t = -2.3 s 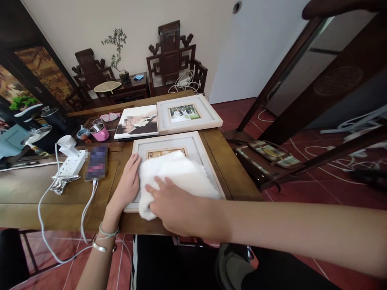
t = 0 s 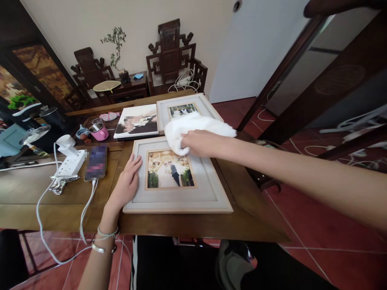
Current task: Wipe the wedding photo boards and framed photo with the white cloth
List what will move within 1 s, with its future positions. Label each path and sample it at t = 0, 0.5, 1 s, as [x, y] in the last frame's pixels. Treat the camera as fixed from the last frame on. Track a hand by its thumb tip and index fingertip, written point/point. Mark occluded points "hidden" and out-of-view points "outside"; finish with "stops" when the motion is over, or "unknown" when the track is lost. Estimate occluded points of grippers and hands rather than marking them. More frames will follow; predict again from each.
white fluffy cloth: [195, 131] [235, 189] [194, 132]
right hand: [195, 147]/[186, 152] [220, 236]/[202, 222] [193, 153]/[179, 149]

